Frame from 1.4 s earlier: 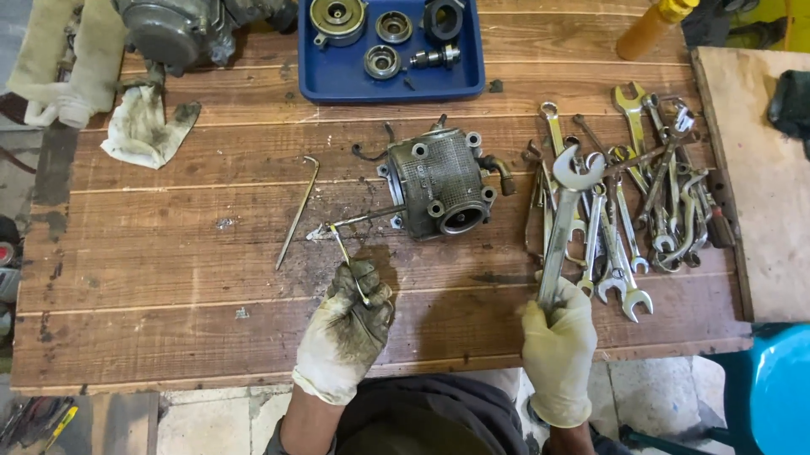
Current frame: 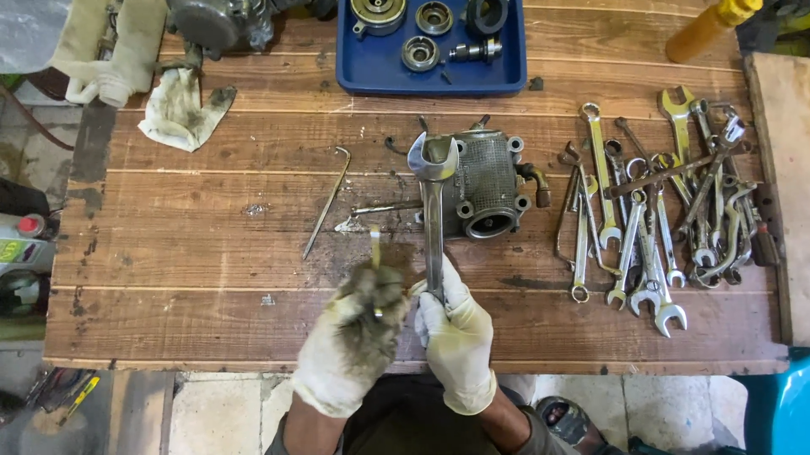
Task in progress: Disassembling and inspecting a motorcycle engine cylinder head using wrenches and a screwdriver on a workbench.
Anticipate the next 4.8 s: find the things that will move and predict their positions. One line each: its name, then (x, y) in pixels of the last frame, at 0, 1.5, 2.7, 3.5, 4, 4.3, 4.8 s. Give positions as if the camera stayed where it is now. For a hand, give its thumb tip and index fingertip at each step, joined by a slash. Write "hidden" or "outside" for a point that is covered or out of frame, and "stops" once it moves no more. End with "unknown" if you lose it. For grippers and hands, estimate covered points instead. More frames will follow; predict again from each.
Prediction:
large combination wrench: (433, 234) (382, 239) (390, 223) (506, 195) (577, 137) (566, 103) (579, 155)
small silver wrench: (376, 268) (346, 240) (348, 215) (309, 181) (358, 192) (408, 256) (446, 306)
long steel bolt: (387, 207) (387, 207) (387, 207) (387, 207) (402, 202) (440, 236) (481, 265)
left hand: (372, 288)/(374, 280) (345, 254)/(356, 240) (350, 240)/(337, 209) (302, 199)/(304, 179) (377, 205)/(374, 213) (423, 270)/(418, 268) (449, 311)/(441, 327)
right hand: (424, 298)/(438, 253) (388, 308)/(390, 260) (375, 293)/(397, 246) (453, 256)/(473, 228) (535, 192)/(535, 187) (546, 150)/(558, 141) (584, 180)/(590, 172)

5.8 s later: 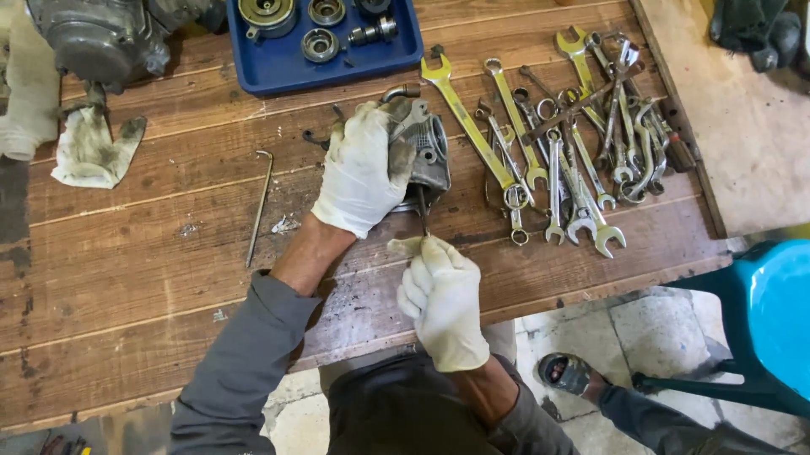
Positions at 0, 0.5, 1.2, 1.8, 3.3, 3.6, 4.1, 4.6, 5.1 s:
small silver wrench: hidden hidden (382, 49) (375, 50) (271, 222) (251, 280) (342, 285) (322, 278) (315, 269)
finned engine cylinder head: (405, 152) (407, 146) (412, 123) (409, 119) (389, 174) stops
long steel bolt: (423, 217) (431, 195) (450, 125) (448, 113) (336, 233) stops
left hand: (404, 143)/(400, 107) (425, 194)/(388, 94) (396, 110)/(376, 62) (392, 102)/(381, 49) (275, 252)/(262, 227) (268, 311)/(266, 291) (349, 318)/(349, 288) (327, 296)/(337, 275) (321, 281)/(293, 239)
right hand: (419, 239)/(431, 267) (442, 225)/(429, 242) (470, 124)/(496, 155) (466, 96)/(485, 134) (304, 249)/(299, 264) (323, 271)/(316, 274) (399, 264)/(386, 264) (396, 272)/(384, 272) (490, 179)/(493, 155)

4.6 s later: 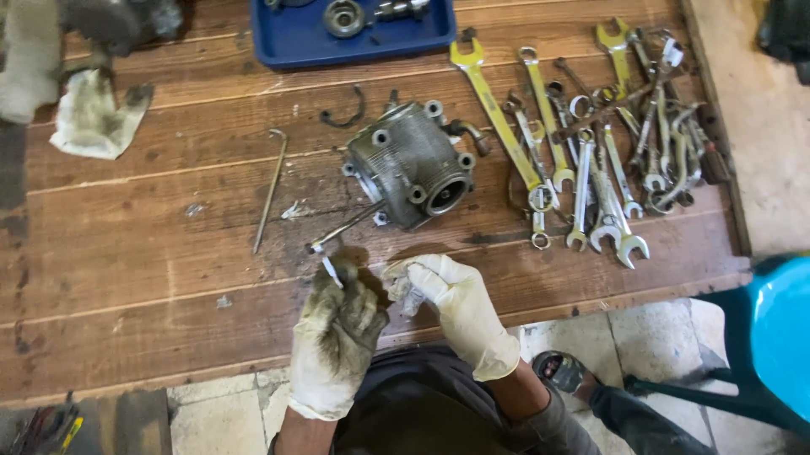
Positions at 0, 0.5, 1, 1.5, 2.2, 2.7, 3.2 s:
large combination wrench: (502, 124) (502, 124) (496, 114) (501, 147) (260, 216) (325, 189) (328, 263)
small silver wrench: (332, 270) (327, 262) (321, 260) (314, 258) (314, 263) (313, 266) (280, 270)
left hand: (337, 290)/(347, 268) (333, 275)/(304, 229) (325, 264)/(303, 230) (314, 261)/(299, 257) (331, 282)/(295, 237) (309, 263)/(306, 233) (324, 252)/(293, 241)
right hand: (410, 269)/(398, 268) (515, 178)/(520, 152) (527, 155)/(536, 155) (458, 232)/(451, 206) (324, 285)/(324, 268) (354, 256)/(340, 238) (346, 298)/(350, 327)

